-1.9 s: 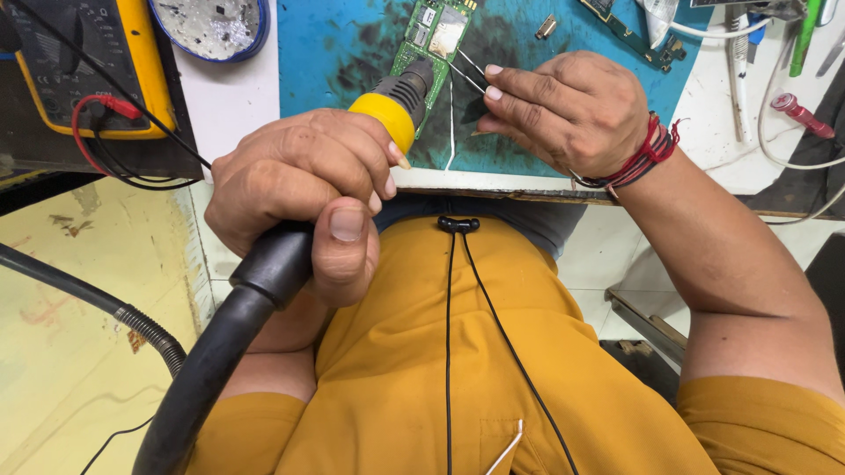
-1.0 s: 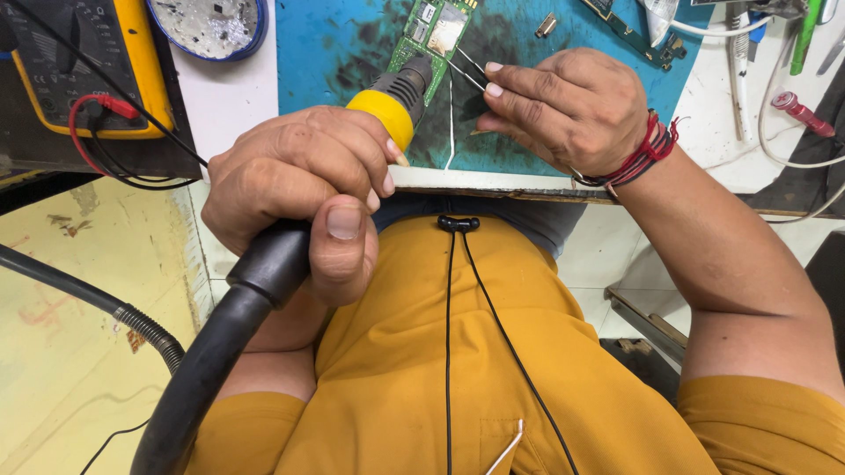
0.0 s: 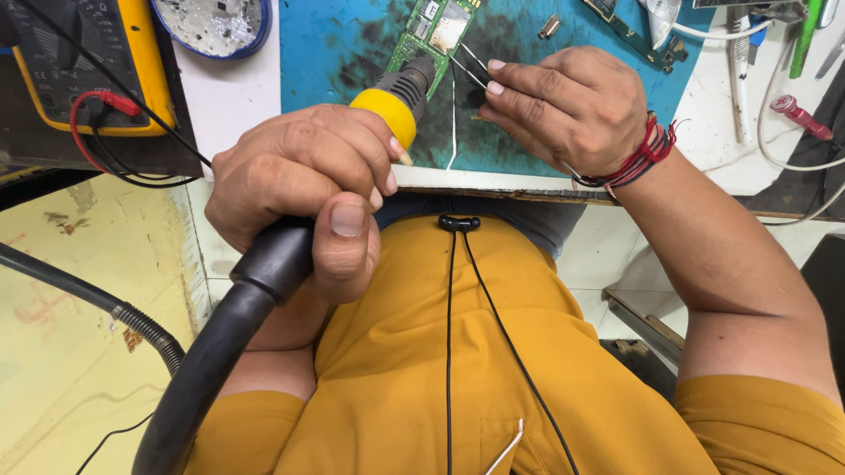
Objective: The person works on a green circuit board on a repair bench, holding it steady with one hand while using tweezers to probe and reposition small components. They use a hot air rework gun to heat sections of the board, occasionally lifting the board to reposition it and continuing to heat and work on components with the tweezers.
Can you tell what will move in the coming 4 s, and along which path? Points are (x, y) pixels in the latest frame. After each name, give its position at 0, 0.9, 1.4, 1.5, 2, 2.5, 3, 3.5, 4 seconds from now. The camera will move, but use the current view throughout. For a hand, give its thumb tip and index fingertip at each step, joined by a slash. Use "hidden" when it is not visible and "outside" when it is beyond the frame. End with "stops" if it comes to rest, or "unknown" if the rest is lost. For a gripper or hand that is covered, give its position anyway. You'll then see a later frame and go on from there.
hot air rework gun with yellow collar: (383, 115) (388, 116) (388, 116) (387, 116) (383, 109) (380, 104) (375, 98) (373, 95) (386, 100)
left hand: (358, 190)/(342, 203) (360, 189)/(344, 202) (359, 189)/(346, 205) (359, 187)/(345, 204) (353, 185)/(341, 194) (350, 181)/(332, 190) (340, 171)/(323, 181) (338, 168)/(316, 179) (354, 173)/(336, 181)

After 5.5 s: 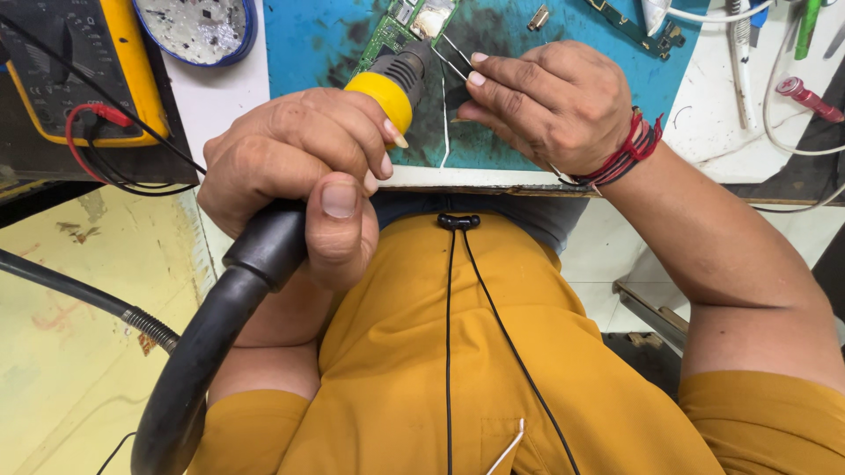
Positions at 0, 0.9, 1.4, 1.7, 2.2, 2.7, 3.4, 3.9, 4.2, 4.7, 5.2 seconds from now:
hot air rework gun with yellow collar: (379, 99) (392, 91) (395, 86) (399, 82) (405, 74) (408, 68) (385, 54) (359, 67) (356, 75) (349, 78) (349, 77)
left hand: (352, 172)/(333, 182) (366, 164)/(347, 178) (370, 159)/(351, 173) (374, 152)/(354, 168) (381, 143)/(364, 164) (388, 134)/(369, 156) (353, 128)/(336, 139) (316, 140)/(304, 154) (309, 148)/(303, 158) (304, 152)/(298, 161) (304, 150)/(295, 156)

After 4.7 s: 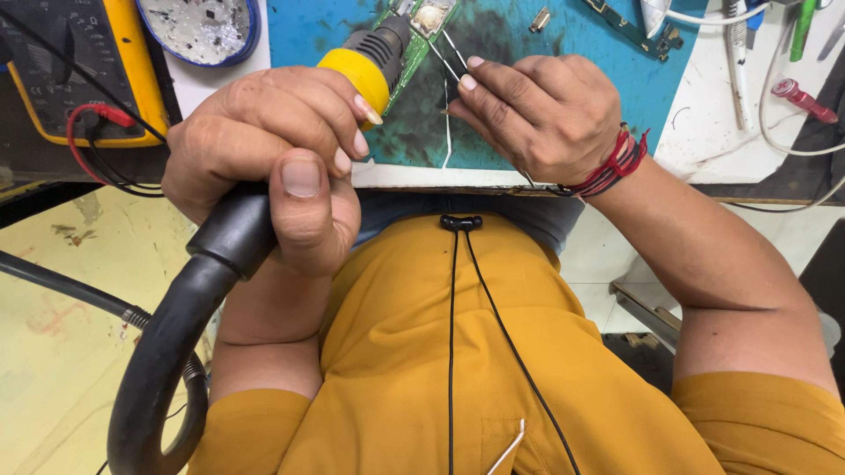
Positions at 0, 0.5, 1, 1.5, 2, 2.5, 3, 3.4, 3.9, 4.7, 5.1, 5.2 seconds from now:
hot air rework gun with yellow collar: (355, 78) (353, 79) (359, 74) (364, 58) (367, 64) (367, 67) (359, 69) (363, 69) (354, 79) (350, 77) stops
metal tweezers: (467, 80) (471, 76) (468, 74) (464, 73) (469, 76) (473, 70) (479, 68) (498, 62) (487, 65) (478, 60) stops
left hand: (310, 152)/(303, 162) (311, 150)/(300, 156) (312, 142)/(304, 152) (309, 130)/(303, 136) (317, 132)/(309, 144) (320, 136)/(312, 148) (314, 136)/(306, 149) (324, 139)/(310, 157) (298, 163)/(290, 172) (284, 166)/(280, 171) (276, 165)/(271, 167) (277, 165)/(272, 167)
right hand: (458, 100)/(468, 82) (463, 105)/(474, 80) (458, 107)/(472, 80) (455, 107)/(469, 80) (463, 95)/(467, 78) (464, 86)/(473, 73) (476, 84)/(477, 69) (494, 69)/(498, 56) (482, 75)/(488, 59) (471, 77)/(481, 62) stops

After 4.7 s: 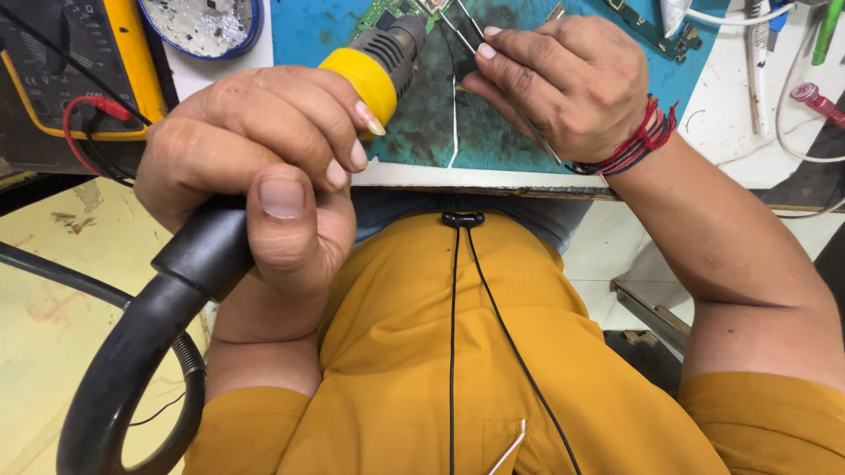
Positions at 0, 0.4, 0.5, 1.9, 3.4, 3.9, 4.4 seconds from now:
hot air rework gun with yellow collar: (358, 82) (359, 81) (358, 82) (349, 84) hidden outside outside
metal tweezers: (487, 55) (487, 53) (487, 53) (480, 51) (504, 55) (512, 55) (557, 54)
small metal shield cover: (433, 3) (433, 3) (433, 3) (433, 3) (433, 3) (433, 3) outside
left hand: (287, 171)/(283, 174) (278, 170)/(273, 169) (279, 169)/(274, 169) (292, 151)/(289, 158) unknown
right hand: (480, 73)/(490, 58) (478, 73)/(489, 52) (478, 74)/(489, 52) (474, 69)/(482, 52) (479, 44)/(497, 22) (482, 48)/(502, 23) (522, 38)/(532, 13)

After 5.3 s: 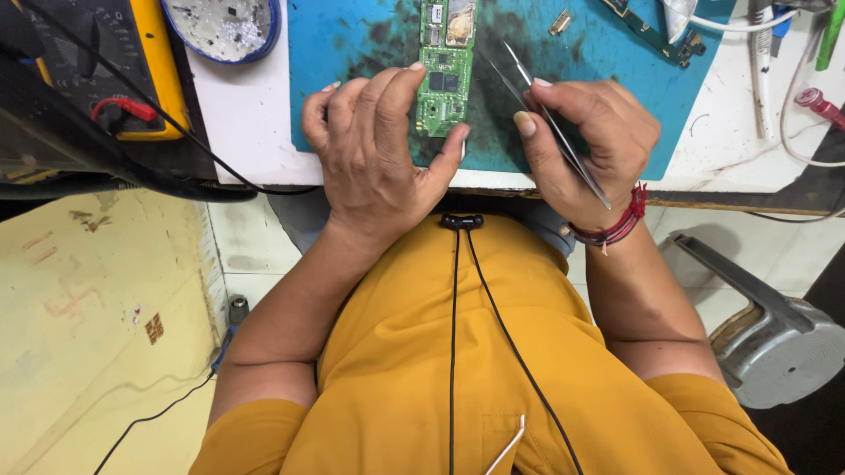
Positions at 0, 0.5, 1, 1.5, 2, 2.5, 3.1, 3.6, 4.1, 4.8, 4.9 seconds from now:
metal tweezers: (547, 119) (628, 100) (586, 110) (524, 122) (516, 121) (514, 118) (555, 67) (576, 76) (544, 80) (577, 44) (585, 45)
small metal shield cover: (459, 25) (466, 20) (466, 20) (466, 20) (466, 20) (468, 22) (474, 9) outside outside hidden hidden
small spool with white ends: hidden hidden outside (439, 98) (444, 101) (445, 99) (448, 97) (447, 92) (445, 91) (442, 91) (424, 84)
left hand: (453, 128)/(414, 68) (380, 67)/(352, 17) (330, 1)/outside (434, 119)/(437, 68) (440, 117)/(441, 75) (436, 111)/(444, 72) (439, 102)/(445, 67) (440, 103)/(445, 69) (442, 104)/(444, 71) (446, 102)/(443, 71) (439, 95)/(428, 64)
right hand: (525, 111)/(540, 88) (604, 92)/(625, 60) (574, 114)/(593, 64) (496, 125)/(509, 90) (499, 128)/(498, 101) (491, 143)/(490, 110) (521, 77)/(524, 56) (548, 75)/(576, 39) (520, 77)/(528, 42) (555, 31)/outside (559, 31)/(583, 1)

